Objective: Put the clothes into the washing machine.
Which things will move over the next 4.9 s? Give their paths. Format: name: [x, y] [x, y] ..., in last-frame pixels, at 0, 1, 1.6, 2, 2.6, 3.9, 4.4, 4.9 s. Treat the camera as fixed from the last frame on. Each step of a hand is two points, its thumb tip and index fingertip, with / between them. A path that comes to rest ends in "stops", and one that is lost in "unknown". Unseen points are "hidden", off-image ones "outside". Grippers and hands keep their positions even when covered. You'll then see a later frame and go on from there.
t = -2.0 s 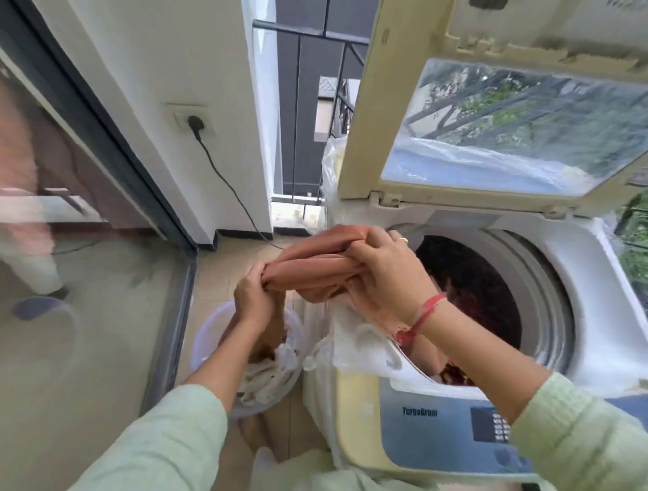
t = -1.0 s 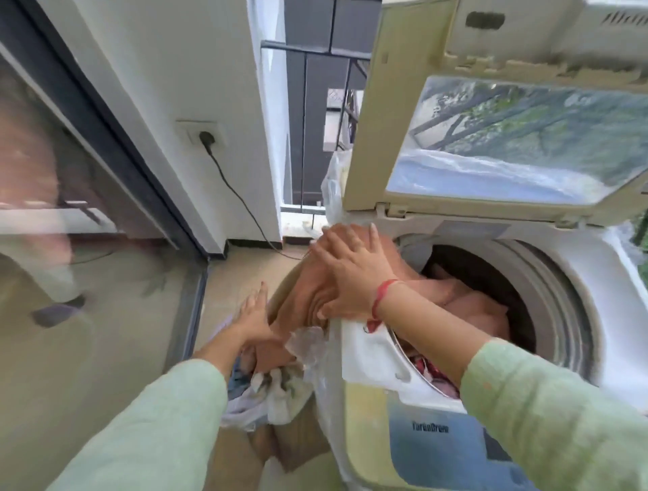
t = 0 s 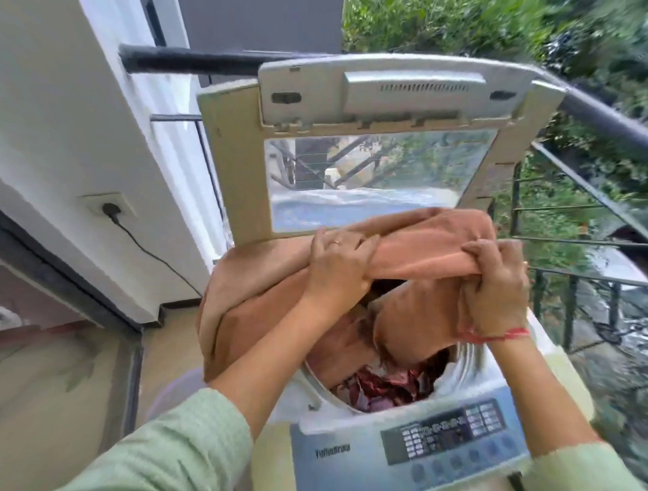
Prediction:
large peach cloth: [390, 268] [266, 319] [370, 253] [358, 322] [288, 333] [374, 346] [373, 353] [372, 359]
left hand: [360, 279]/[370, 243] [236, 337]/[238, 333] [296, 276]/[314, 236] [357, 359]/[363, 334] [243, 388]/[246, 313] [346, 349]/[340, 321] unknown
right hand: [478, 274]/[474, 246] [287, 319]/[257, 277] [458, 257]/[456, 228] [443, 342]/[427, 330] [299, 337]/[267, 302] [411, 348]/[392, 302] unknown

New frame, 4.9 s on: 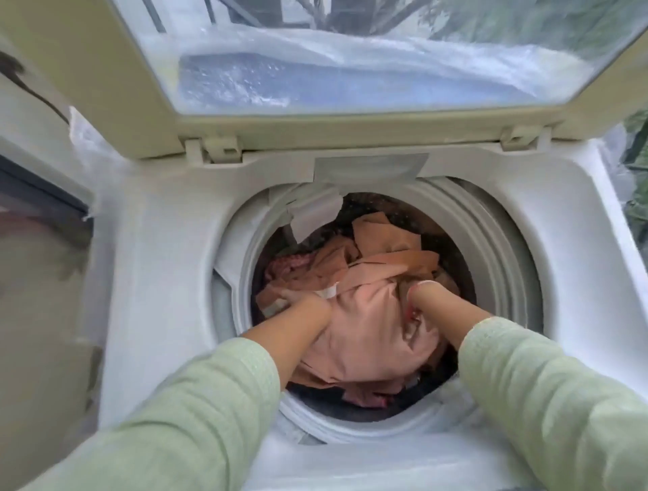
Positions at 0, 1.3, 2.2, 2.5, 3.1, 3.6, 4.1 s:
white towel: [182, 380] [182, 380] [160, 257] [85, 323] [182, 324] [193, 320] [142, 394]
left hand: [316, 343]/[305, 305] [77, 416]/[80, 399] [94, 411]/[99, 393] [101, 406]/[107, 388] [120, 416]/[127, 398] [129, 379]/[130, 367] [112, 375]/[116, 365]
right hand: [396, 334]/[395, 297] [169, 392]/[175, 356] [221, 227]/[216, 223] [102, 316]/[112, 305] [173, 387]/[181, 367] [192, 348]/[188, 329] [127, 437]/[119, 428]

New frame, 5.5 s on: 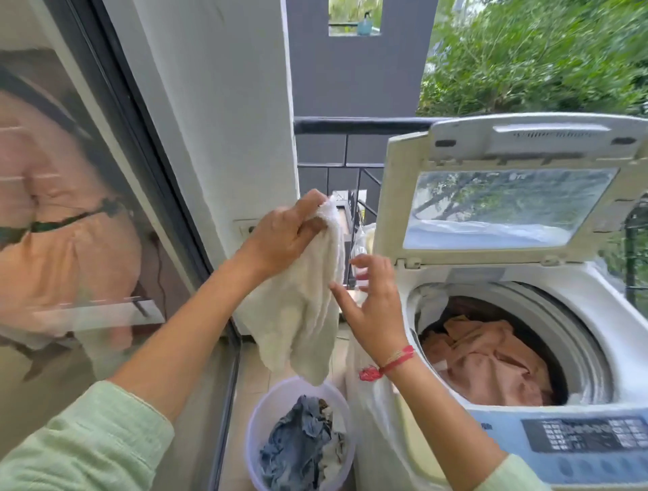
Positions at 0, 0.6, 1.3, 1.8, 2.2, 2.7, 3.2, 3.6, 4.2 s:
white towel: [299, 299] [526, 213] [527, 273] [535, 266] [526, 356] [494, 356] [473, 364] [481, 356] [481, 356]
left hand: [323, 214]/[322, 208] [503, 94]/[496, 78] [452, 254]/[439, 236] [458, 260]/[469, 238] [482, 354]/[473, 352] [462, 379]/[437, 343] [460, 414]/[428, 370] [470, 364]/[449, 357] [266, 405]/[255, 403]
right hand: [331, 281]/[349, 260] [577, 169]/[579, 172] [572, 289]/[560, 270] [594, 262]/[582, 248] [561, 364]/[548, 359] [521, 387]/[496, 338] [497, 396]/[481, 361] [498, 366]/[487, 345] [305, 377]/[301, 363]

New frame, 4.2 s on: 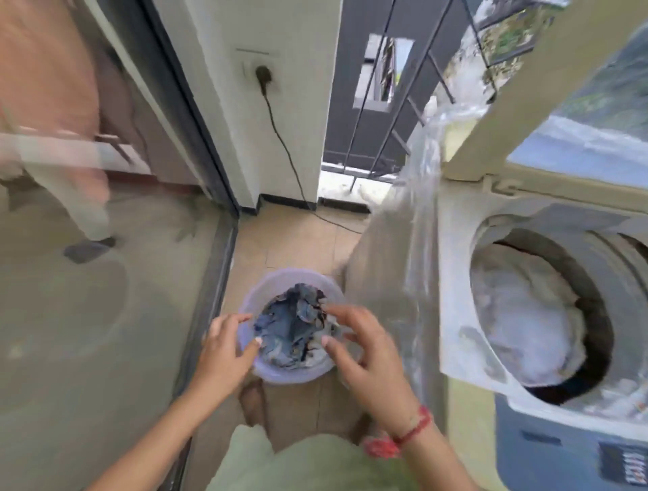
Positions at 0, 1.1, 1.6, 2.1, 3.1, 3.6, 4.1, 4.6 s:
blue denim shirt: [291, 324] [282, 317] [269, 311] [260, 295] [226, 271] outside outside outside
left hand: [264, 339]/[251, 323] [268, 352]/[269, 342] [256, 307]/[252, 307] [251, 257]/[241, 262] unknown
right hand: [323, 338]/[319, 313] [286, 354]/[290, 351] [285, 309]/[288, 315] [303, 281]/[300, 280] unknown

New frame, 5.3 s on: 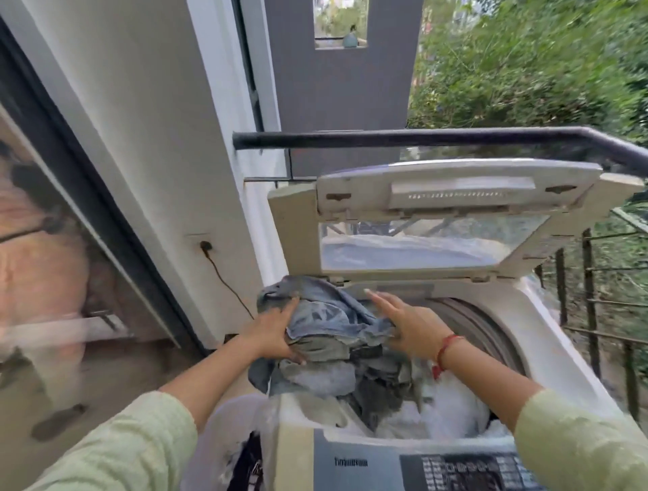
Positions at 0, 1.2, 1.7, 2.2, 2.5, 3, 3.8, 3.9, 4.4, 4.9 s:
blue denim shirt: [334, 344] [338, 313] [319, 339] [328, 331] [392, 294] [439, 301] [423, 341] [422, 360] [409, 391] [402, 399]
left hand: [314, 352]/[301, 285] [309, 260]/[313, 208] [302, 273]/[313, 220] [306, 275]/[309, 250] [357, 228]/[359, 211] [367, 225]/[380, 215] [379, 309]/[380, 303] [382, 369]/[372, 362] [388, 391]/[374, 352] [385, 415]/[374, 364]
right hand: [398, 331]/[372, 278] [395, 232]/[385, 183] [338, 367]/[339, 298] [384, 301]/[371, 269] [476, 217]/[471, 186] [532, 233]/[520, 213] [497, 323]/[470, 308] [493, 387]/[471, 383] [440, 386]/[428, 349] [423, 402]/[420, 360]

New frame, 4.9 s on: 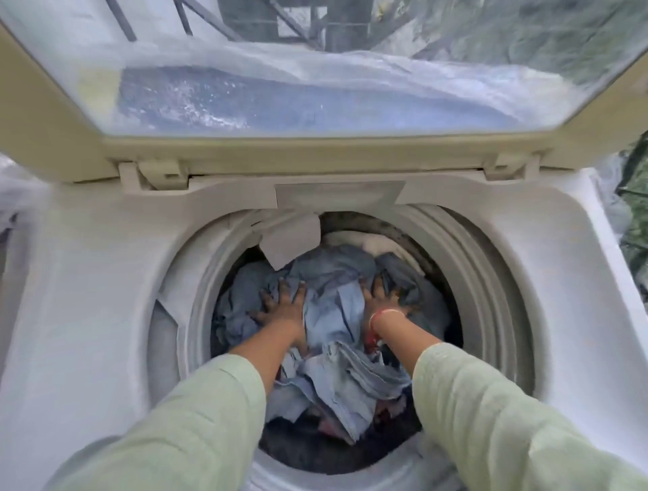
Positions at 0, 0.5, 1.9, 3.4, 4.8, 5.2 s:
blue denim shirt: [332, 329] [317, 380] stops
black printed T-shirt: [156, 371] [156, 371] [156, 371] [138, 363] outside hidden
left hand: [307, 353]/[299, 281] [317, 348]/[309, 307] [109, 437]/[106, 417] [88, 408]/[96, 389] unknown
right hand: [360, 334]/[365, 275] [367, 321]/[376, 291] [174, 367]/[173, 354] outside unknown

